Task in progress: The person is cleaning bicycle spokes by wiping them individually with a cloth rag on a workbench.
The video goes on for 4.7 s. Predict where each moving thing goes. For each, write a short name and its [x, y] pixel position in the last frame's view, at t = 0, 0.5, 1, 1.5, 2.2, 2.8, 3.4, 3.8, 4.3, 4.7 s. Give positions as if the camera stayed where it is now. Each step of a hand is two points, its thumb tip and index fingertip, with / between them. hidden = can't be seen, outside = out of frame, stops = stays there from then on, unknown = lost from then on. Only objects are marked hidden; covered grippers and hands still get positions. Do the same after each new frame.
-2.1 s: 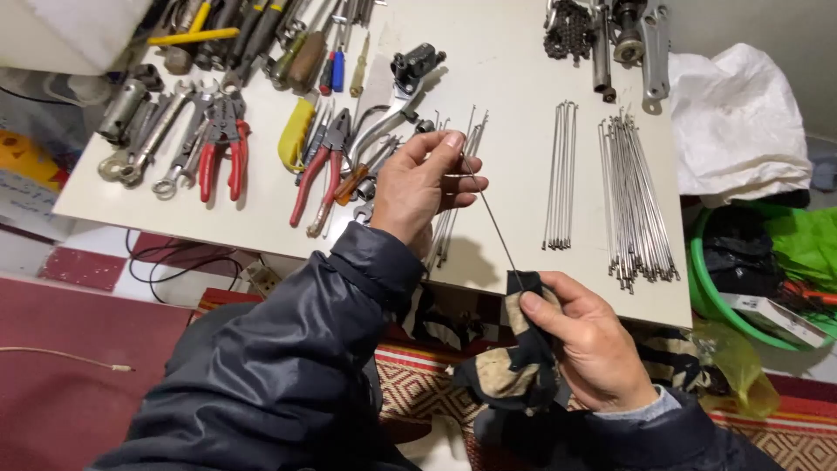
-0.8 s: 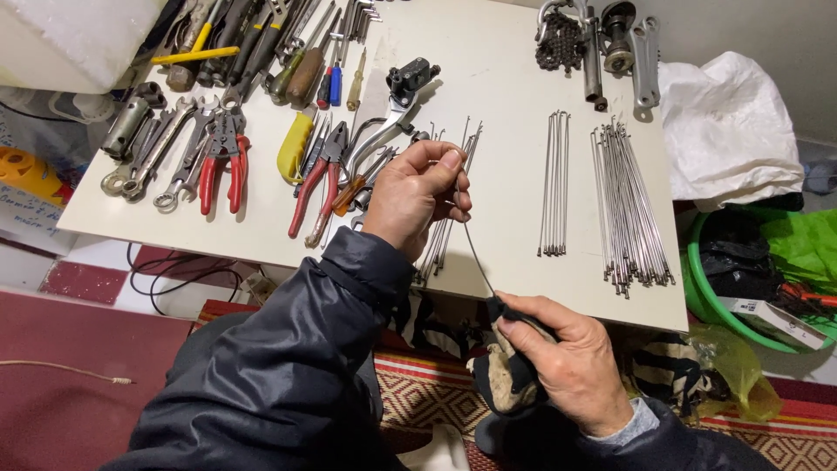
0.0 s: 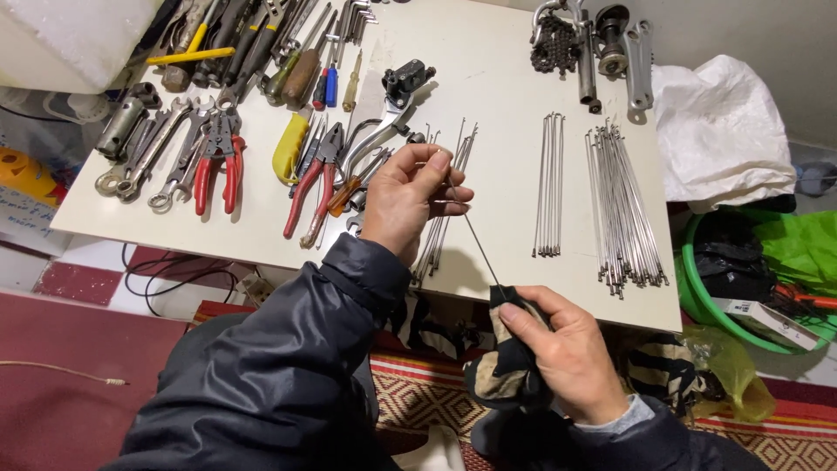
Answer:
black and beige striped rag: [507, 353] [515, 350] [506, 346] [518, 336] [606, 354] [622, 339] [618, 342] [604, 342] [568, 342] [564, 338]
thin metal bicycle spoke: [468, 222] [475, 226] [463, 206] [479, 198] [522, 197] [534, 179] [536, 186] stops
left hand: [445, 154]/[446, 159] [452, 175]/[456, 175] [466, 173]/[471, 176] [511, 244]/[514, 229] [536, 206]/[520, 191] [543, 190]/[530, 175] [540, 187]/[527, 174] [438, 187]/[417, 193] [398, 239]/[390, 249] [440, 228]/[412, 229]
right hand: [505, 312]/[499, 296] [512, 307]/[515, 297] [520, 305]/[522, 300] [515, 309]/[519, 305] [619, 325]/[618, 317] [633, 314]/[630, 306] [638, 312]/[632, 306] [623, 314]/[623, 307] [584, 312]/[590, 300] [582, 311]/[586, 297]

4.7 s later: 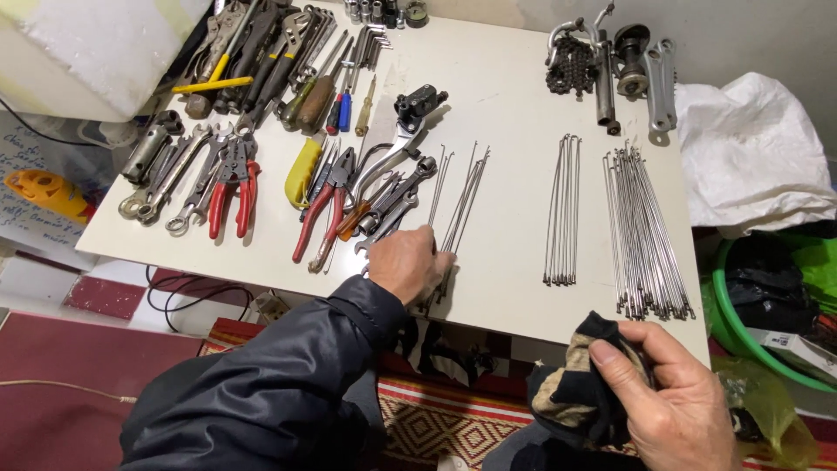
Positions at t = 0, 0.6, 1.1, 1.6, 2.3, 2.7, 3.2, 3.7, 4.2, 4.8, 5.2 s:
black and beige striped rag: [579, 379] [586, 385] [599, 284] [512, 263] [505, 262] [607, 230] [508, 291] [613, 245] [531, 293] [584, 256] [553, 284]
thin metal bicycle spoke: hidden [451, 220] [579, 187] [604, 180] [583, 186] [592, 283] [559, 231] [578, 278] [594, 222] [577, 267] [598, 231]
left hand: [452, 254]/[424, 254] [441, 248]/[437, 254] [522, 299]/[520, 306] [530, 290]/[537, 298] [510, 296]/[513, 309] [519, 355]/[517, 365] [497, 309]/[494, 308] [500, 333]/[488, 337] [500, 305]/[485, 313] [508, 326]/[502, 336] [520, 324]/[516, 327]
right hand: [599, 351]/[604, 336] [611, 349]/[609, 341] [691, 253]/[678, 257] [543, 290]/[523, 263] [527, 276]/[519, 249] [678, 205]/[672, 188] [516, 279]/[514, 266] [672, 211]/[676, 187] [559, 260]/[557, 239] [644, 231]/[646, 192] [583, 253]/[581, 225]

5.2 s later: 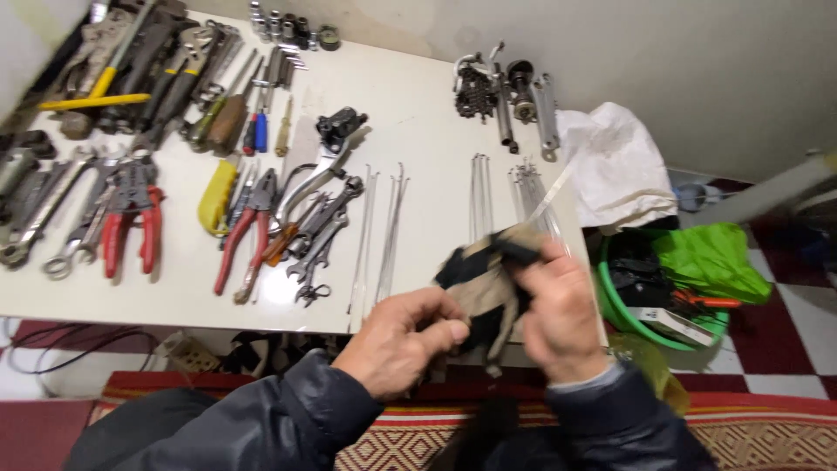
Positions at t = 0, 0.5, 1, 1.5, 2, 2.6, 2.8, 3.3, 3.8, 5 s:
black and beige striped rag: [487, 288] [509, 271] [522, 263] [470, 292] [554, 243] [498, 280] [548, 249] [474, 301] [474, 295] [453, 321]
thin metal bicycle spoke: [519, 238] [532, 256] [525, 267] [505, 246] [540, 277] [519, 245] [530, 276] [499, 254] [497, 250] [446, 210]
left hand: [462, 328]/[459, 331] [467, 335]/[458, 346] [467, 343]/[457, 341] [458, 322]/[465, 328] [475, 349]/[477, 358] [465, 334]/[457, 342] [465, 357]/[454, 358] [459, 332]/[437, 339] [471, 341]/[453, 346] [454, 223]/[446, 229]
right hand: [509, 258]/[504, 233] [545, 248]/[546, 225] [567, 226]/[573, 195] [489, 277]/[480, 248] [601, 209]/[603, 189] [523, 245]/[521, 225] [592, 212]/[595, 191] [490, 269]/[483, 259] [484, 279]/[475, 258] [453, 285]/[454, 287]

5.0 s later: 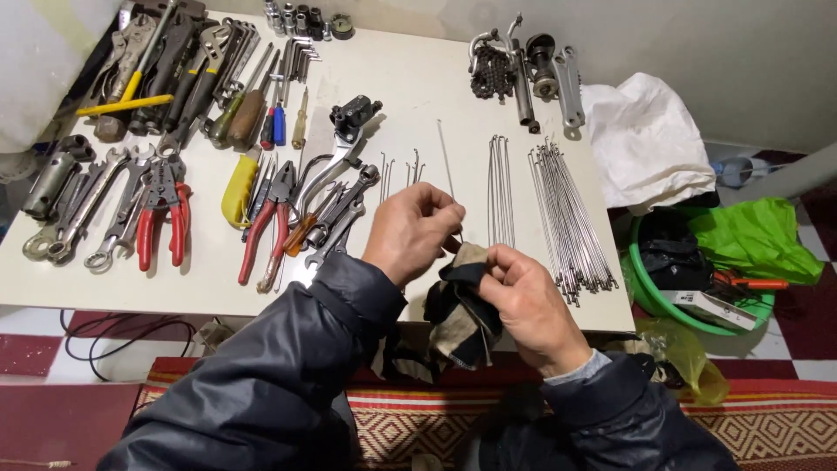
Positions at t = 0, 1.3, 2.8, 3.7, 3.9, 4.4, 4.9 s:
black and beige striped rag: [460, 307] [470, 276] [511, 264] [563, 248] [563, 252] [544, 239] [551, 274]
thin metal bicycle spoke: [451, 196] [446, 192] [485, 226] [568, 241] [564, 239] [558, 230] [554, 221]
left hand: [460, 209]/[453, 216] [463, 210]/[454, 218] [463, 225]/[465, 225] [509, 288]/[514, 292] [508, 287]/[510, 286] [507, 281]/[506, 272] [504, 274]/[509, 266]
right hand: [459, 272]/[461, 274] [486, 271]/[477, 272] [539, 220]/[538, 209] [601, 206]/[595, 195] [594, 216]/[591, 201] [584, 201]/[585, 192] [574, 234]/[568, 225]

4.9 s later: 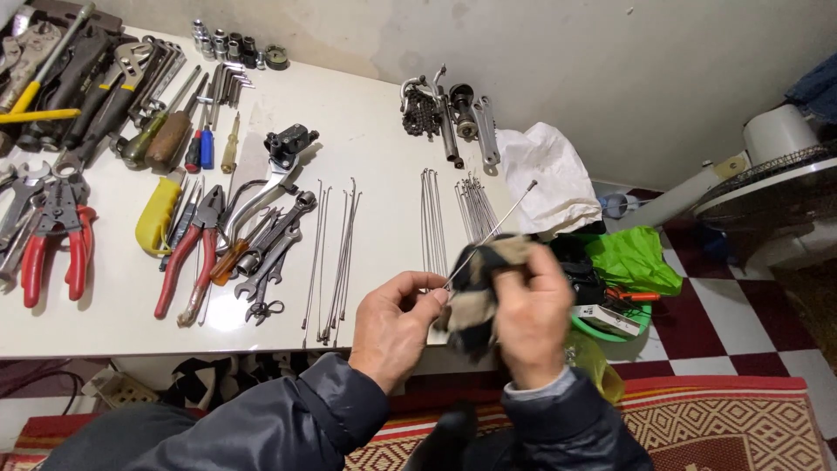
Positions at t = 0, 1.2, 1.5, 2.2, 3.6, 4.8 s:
black and beige striped rag: [481, 290] [508, 271] [522, 276] [505, 321] [500, 342] [511, 338]
thin metal bicycle spoke: [481, 245] [474, 269] [454, 259] [457, 278] [411, 217] [422, 238]
left hand: [441, 293]/[444, 286] [421, 293]/[428, 288] [390, 282]/[399, 275] [389, 286]/[392, 281] [437, 255]/[440, 259] [362, 279]/[336, 288]
right hand: [498, 255]/[493, 247] [526, 262]/[510, 243] [560, 244]/[569, 224] [523, 274]/[519, 262] [513, 314]/[508, 290] [529, 311]/[522, 289]

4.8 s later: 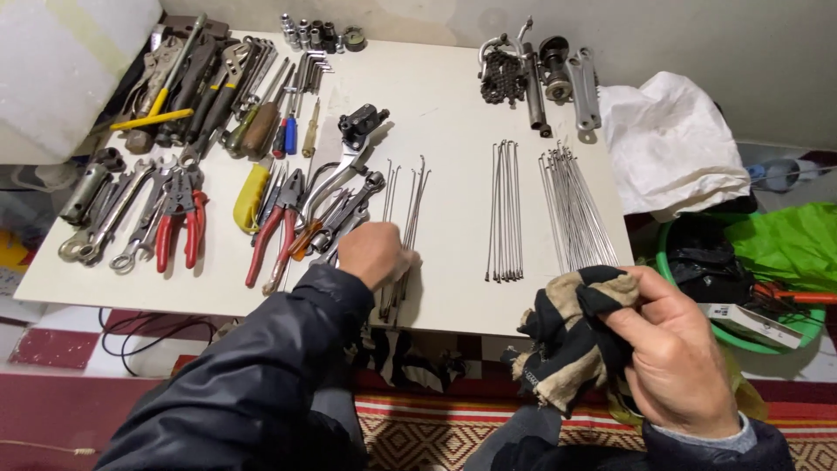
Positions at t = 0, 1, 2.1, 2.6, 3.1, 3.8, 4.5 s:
black and beige striped rag: [573, 334] [531, 327] [555, 256] [484, 305] [555, 258] [581, 249] [594, 243]
thin metal bicycle spoke: hidden [384, 241] [535, 263] [521, 238] [544, 257] [545, 262] [549, 254]
left hand: [421, 257]/[394, 264] [388, 259]/[393, 265] [466, 324]/[462, 336] [459, 294]/[458, 296] [476, 313]/[477, 324] [478, 320]/[485, 324] [474, 307]/[488, 312]
right hand: [598, 303]/[592, 277] [557, 299]/[551, 279] [598, 206]/[592, 193] [490, 274]/[486, 275] [596, 211]/[596, 197] [619, 195]/[621, 189] [633, 189]/[635, 181]

